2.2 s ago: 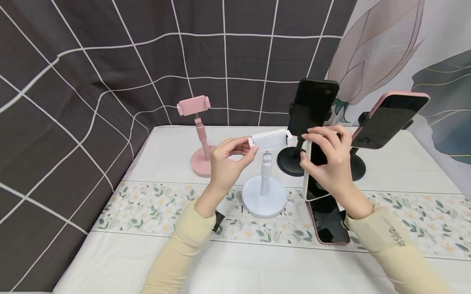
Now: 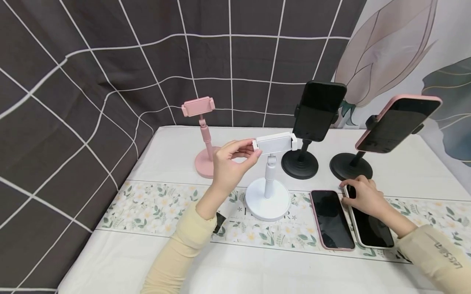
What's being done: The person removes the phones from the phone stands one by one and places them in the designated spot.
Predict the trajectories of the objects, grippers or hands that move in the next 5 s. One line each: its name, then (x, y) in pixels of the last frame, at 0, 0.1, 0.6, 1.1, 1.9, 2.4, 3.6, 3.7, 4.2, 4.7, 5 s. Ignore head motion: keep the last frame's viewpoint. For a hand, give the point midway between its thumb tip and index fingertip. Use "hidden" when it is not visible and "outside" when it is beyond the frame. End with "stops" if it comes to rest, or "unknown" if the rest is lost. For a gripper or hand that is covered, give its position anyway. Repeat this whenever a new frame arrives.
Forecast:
white phone stand: (270, 174) (270, 174) (270, 174) (270, 174) (270, 174) (267, 167) (255, 132) stops
black phone stand: (305, 145) (305, 145) (305, 145) (305, 145) (305, 145) (305, 145) (305, 145) (305, 145) (305, 145) (305, 145) (305, 161)
right hand: (347, 194) (347, 194) (352, 195) (353, 193) (316, 181) (319, 188) (326, 183) (328, 176) (342, 132) (337, 101) (335, 100)

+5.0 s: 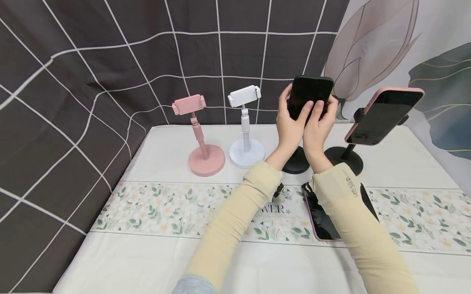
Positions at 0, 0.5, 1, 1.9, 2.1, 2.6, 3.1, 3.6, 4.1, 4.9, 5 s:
black phone: (308, 105) (308, 104) (293, 110) (268, 142) stops
black phone stand: (297, 155) (296, 155) (286, 159) (263, 176) stops
left hand: (304, 92) (307, 95) (290, 100) (250, 135) (249, 136) (244, 136) (250, 143) (247, 142) (248, 143) (247, 147) (247, 147)
right hand: (323, 95) (323, 94) (307, 98) (282, 132) (282, 134) (287, 125) (255, 120) (249, 118) (253, 120) stops

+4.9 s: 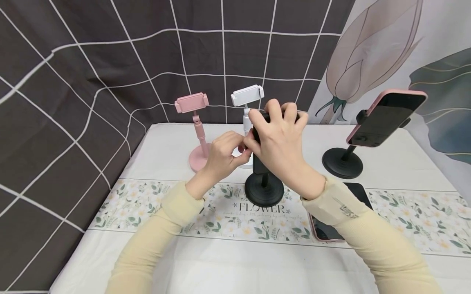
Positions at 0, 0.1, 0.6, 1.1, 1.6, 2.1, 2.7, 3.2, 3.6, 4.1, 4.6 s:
black phone: (270, 142) (270, 142) (269, 144) (269, 145) (269, 146) (269, 147) (267, 148) (261, 153) (278, 148) (322, 153) (358, 173)
black phone stand: (265, 177) (265, 177) (265, 179) (265, 179) (264, 178) (264, 179) (264, 179) (265, 182) (264, 173) (266, 168) (267, 169)
left hand: (251, 146) (250, 146) (249, 145) (250, 144) (253, 142) (257, 141) (257, 140) (254, 142) (271, 137) (279, 140) (278, 140)
right hand: (260, 122) (259, 122) (263, 126) (263, 130) (263, 133) (263, 132) (259, 134) (255, 137) (273, 135) (326, 129) (355, 147)

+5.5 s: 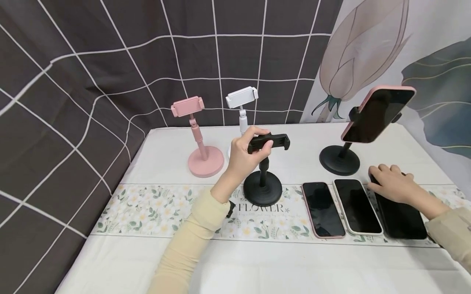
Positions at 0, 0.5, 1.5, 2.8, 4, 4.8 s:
black phone: (399, 208) (398, 210) (389, 207) (383, 200) stops
black phone stand: (263, 168) (265, 169) (262, 167) (262, 166) (289, 128) (289, 128)
left hand: (273, 138) (273, 138) (272, 139) (275, 139) (304, 99) (307, 98)
right hand: (376, 182) (373, 185) (367, 182) (367, 182) (320, 201) (320, 189)

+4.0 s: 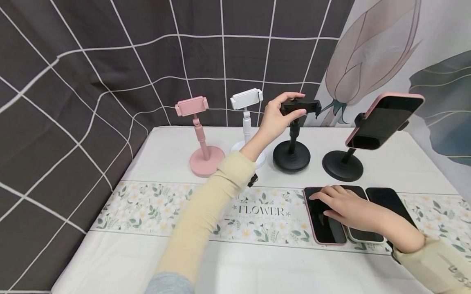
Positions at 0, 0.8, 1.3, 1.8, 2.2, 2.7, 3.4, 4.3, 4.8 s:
phone in pink case: (384, 121) (384, 121) (384, 121) (384, 121) (384, 121) (382, 122) (351, 124) (274, 151) (269, 156)
black phone stand: (351, 152) (351, 152) (351, 152) (351, 152) (352, 153) (350, 153) (328, 154) (264, 182) (265, 188)
left hand: (309, 103) (312, 102) (307, 100) (338, 102) (369, 115) (366, 119) (332, 120) (258, 149) (253, 156)
right hand: (322, 207) (322, 195) (331, 176) unknown

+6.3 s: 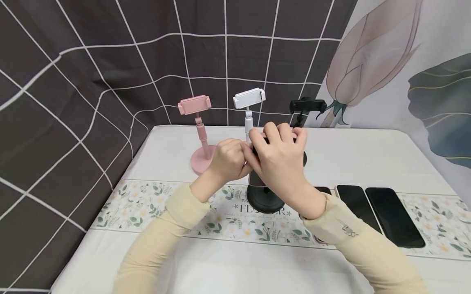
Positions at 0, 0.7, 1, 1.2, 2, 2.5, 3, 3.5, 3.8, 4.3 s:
left hand: (255, 153) (254, 161) (252, 160) (252, 161) (252, 164) (249, 165) (247, 163) (248, 159) stops
right hand: (254, 138) (258, 141) (259, 141) (258, 142) (260, 144) (259, 145) (261, 149) (262, 151) stops

